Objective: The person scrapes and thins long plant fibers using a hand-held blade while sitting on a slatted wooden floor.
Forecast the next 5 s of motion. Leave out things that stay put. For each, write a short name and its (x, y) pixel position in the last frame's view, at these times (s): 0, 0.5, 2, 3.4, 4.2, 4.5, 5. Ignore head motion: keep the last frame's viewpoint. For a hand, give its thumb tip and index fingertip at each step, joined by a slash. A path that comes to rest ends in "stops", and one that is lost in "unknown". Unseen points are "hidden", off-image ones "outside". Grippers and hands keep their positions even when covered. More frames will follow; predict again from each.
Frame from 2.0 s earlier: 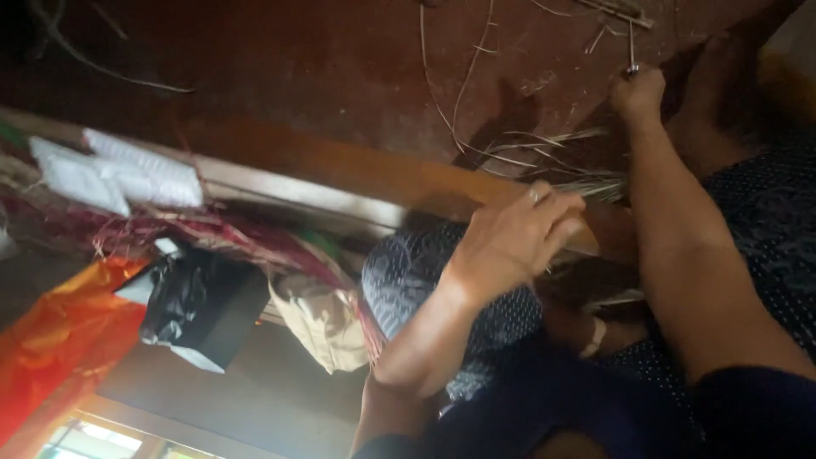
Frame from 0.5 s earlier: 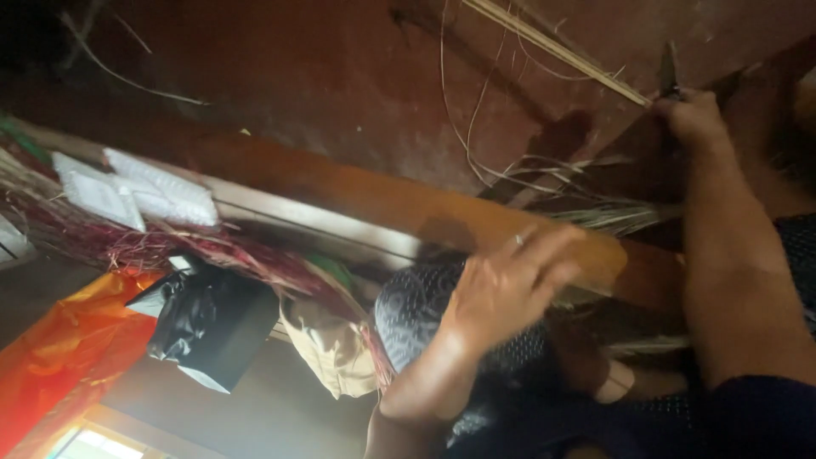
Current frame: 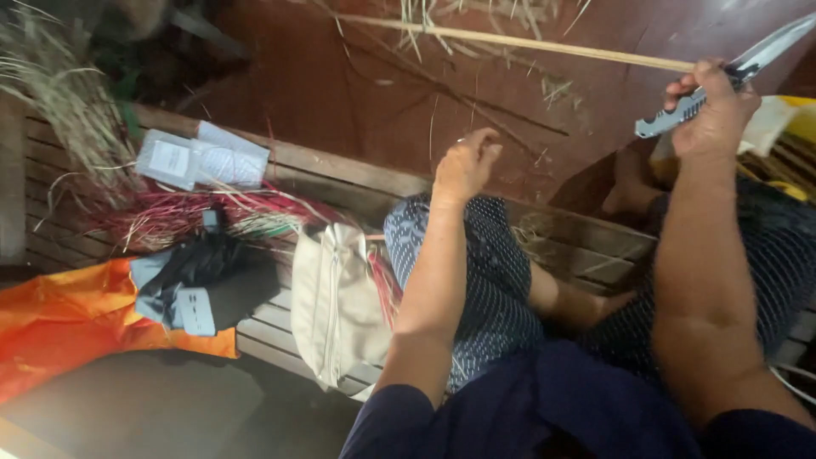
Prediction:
folding knife with dark handle: (727, 78) (650, 139) (634, 277) (639, 274) (713, 272) (695, 297) (718, 279)
long pale plant strip: (523, 43) (520, 102) (430, 194) (584, 265) (578, 292) (534, 301) (524, 280)
left hand: (496, 148)/(496, 137) (461, 199)/(464, 190) (425, 203)/(430, 172) (594, 272)/(601, 260) (598, 292)/(616, 279) (550, 299)/(551, 298) (490, 282)/(483, 281)
right hand: (695, 64)/(709, 68) (607, 122)/(612, 135) (616, 266)/(623, 247) (656, 251)/(641, 255) (665, 303)/(686, 264) (702, 298)/(701, 285) (764, 263)/(745, 260)

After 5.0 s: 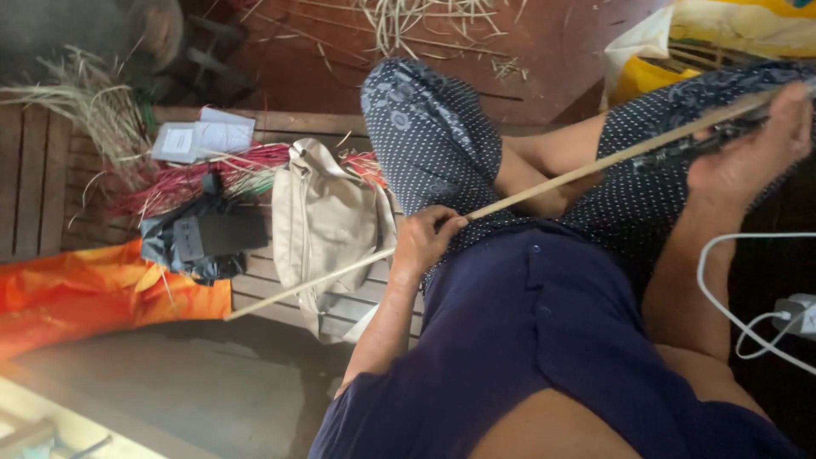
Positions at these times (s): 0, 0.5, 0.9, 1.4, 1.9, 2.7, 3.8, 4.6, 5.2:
folding knife with dark handle: (732, 130) (653, 130) (666, 151) (662, 170) (667, 178) (681, 188) (675, 185) (667, 172) (666, 172)
long pale plant strip: (504, 204) (491, 216) (572, 196) (579, 208) (586, 215) (592, 223) (599, 217) (596, 210) (596, 208)
left hand: (464, 218)/(459, 219) (485, 223)/(495, 211) (571, 202)/(586, 184) (571, 218)/(589, 188) (575, 222)/(597, 195) (578, 232)/(596, 203) (592, 228)/(615, 199) (594, 220)/(613, 189) (594, 217)/(611, 188)
right hand: (791, 89)/(764, 94) (643, 123)/(632, 132) (607, 160)/(624, 158) (604, 176)/(626, 179) (612, 179)/(632, 189) (609, 202)/(628, 199) (620, 179)/(632, 192) (609, 179)/(630, 187) (611, 174)/(630, 184)

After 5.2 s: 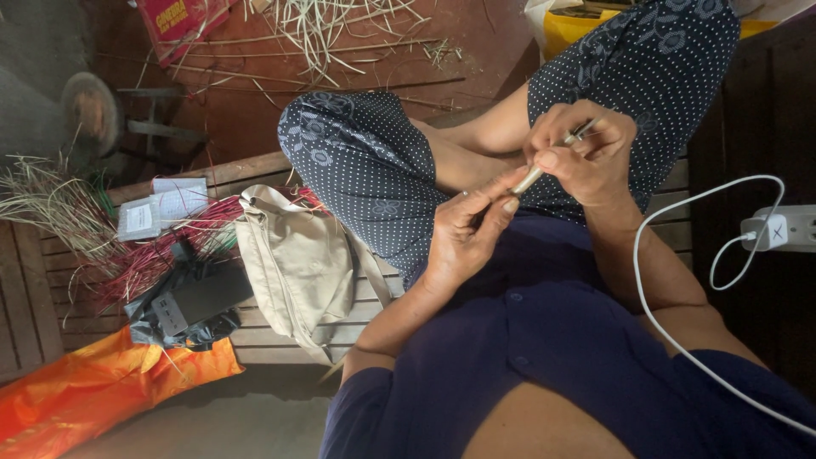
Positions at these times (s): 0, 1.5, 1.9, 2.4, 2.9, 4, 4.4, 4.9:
folding knife with dark handle: (576, 134) (572, 128) (571, 128) (661, 31) (611, 46) (600, 24) (553, 53) (561, 42)
long pale plant strip: (520, 187) (518, 179) (520, 174) (531, 155) (533, 144) (514, 145) (506, 135) (510, 112)
left hand: (518, 198)/(523, 168) (515, 188)/(519, 161) (516, 179)/(522, 156) (496, 194)/(514, 158) (504, 189)/(509, 156) (477, 211)/(483, 179) (476, 196)/(483, 164) (466, 190)/(479, 164)
right hand: (527, 150)/(548, 154) (520, 153)/(541, 144) (516, 128)/(538, 138) outside/(641, 26) outside/(601, 39) outside/(578, 11) (548, 47)/(529, 84) (556, 6)/(536, 50)

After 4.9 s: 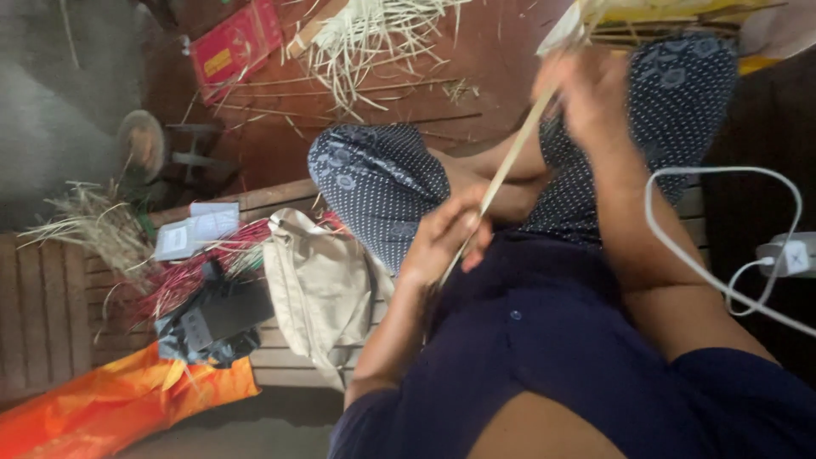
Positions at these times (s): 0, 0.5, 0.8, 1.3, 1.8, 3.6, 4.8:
folding knife with dark handle: (561, 87) (531, 86) (489, 122) (538, 60) (485, 99) (545, 171) (486, 169)
long pale plant strip: (516, 147) (501, 136) (481, 144) (507, 82) (466, 107) hidden (464, 167)
left hand: (477, 217)/(489, 194) (468, 229)/(477, 238) (463, 213)/(473, 218) (458, 219)/(474, 225) (461, 185)/(470, 198) (149, 210)/(172, 216) (375, 273)/(376, 266)
right hand: (555, 57)/(539, 93) (523, 65)/(514, 101) (480, 128)/(482, 143) (525, 12)/(524, 27) (460, 78)/(467, 97) (556, 134)/(534, 163) (466, 148)/(473, 171)

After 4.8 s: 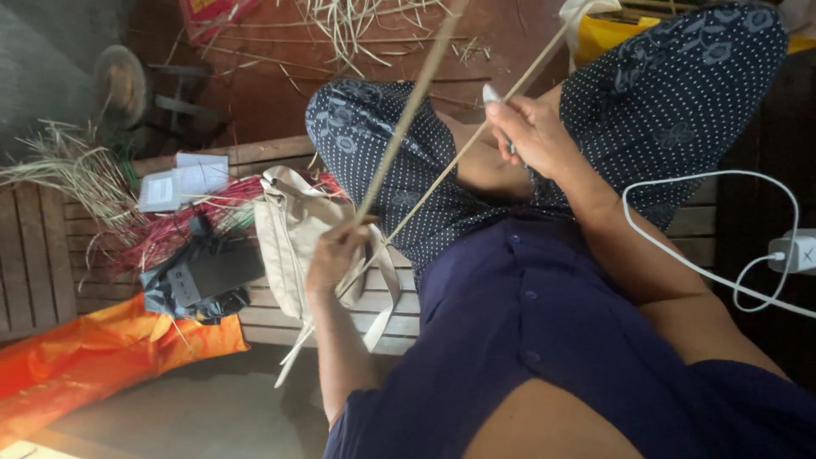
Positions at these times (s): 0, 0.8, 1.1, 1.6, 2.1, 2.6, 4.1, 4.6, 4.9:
folding knife with dark handle: (507, 131) (481, 145) (473, 149) (481, 163) (478, 172) (507, 165) (499, 219) (530, 130) (548, 84)
long pale plant strip: (485, 128) (459, 159) (463, 149) (463, 167) (476, 165) (501, 149) (448, 66) outside outside
thin pale split plant strip: (389, 156) (299, 301) (371, 63) stops
left hand: (378, 234)/(380, 227) (330, 229)/(329, 213) (448, 173)/(450, 163) (461, 181)/(459, 166) (464, 191)/(463, 176) (462, 212)/(466, 197) (443, 141)/(470, 117) (515, 83)/(541, 68) (539, 11)/(545, 6)
right hand: (489, 106)/(494, 132) (469, 134)/(479, 156) (456, 139)/(473, 166) (466, 145)/(482, 173) (471, 155)/(492, 181) (481, 157)/(497, 181) (498, 224)/(527, 241) (531, 127)/(557, 153) (549, 53)/(543, 110)

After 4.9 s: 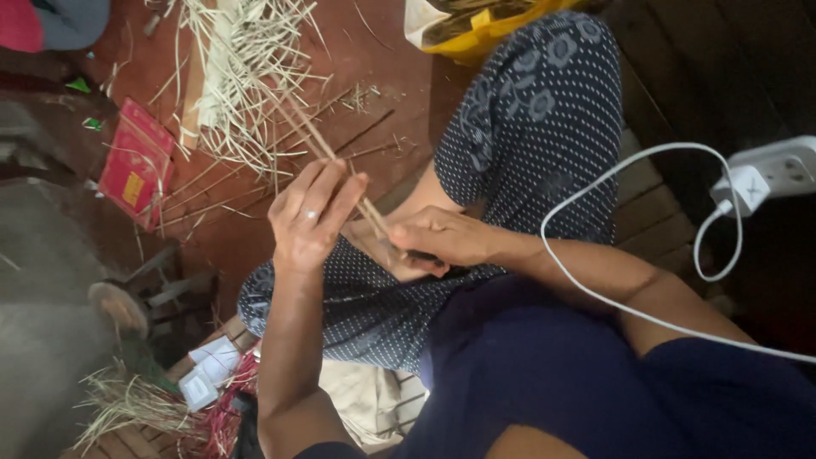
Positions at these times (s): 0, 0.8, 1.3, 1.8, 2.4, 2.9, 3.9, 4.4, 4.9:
folding knife with dark handle: (408, 251) (419, 188) (413, 199) (412, 201) (407, 204) (406, 203) (430, 210) (668, 83) (623, 174)
long pale plant strip: (312, 140) outside outside outside outside outside hidden hidden hidden
left hand: (362, 183)/(364, 176) outside outside outside outside (523, 55)/(537, 46) (374, 56)/(358, 25) (570, 128)/(586, 115) (430, 163)/(428, 144)
right hand: (390, 230)/(420, 270) (412, 160)/(427, 207) (402, 179)/(413, 215) (402, 179)/(413, 216) (400, 178)/(408, 216) (397, 178)/(405, 215) (415, 176)/(403, 191) (698, 36)/(687, 52) (629, 134)/(611, 137)

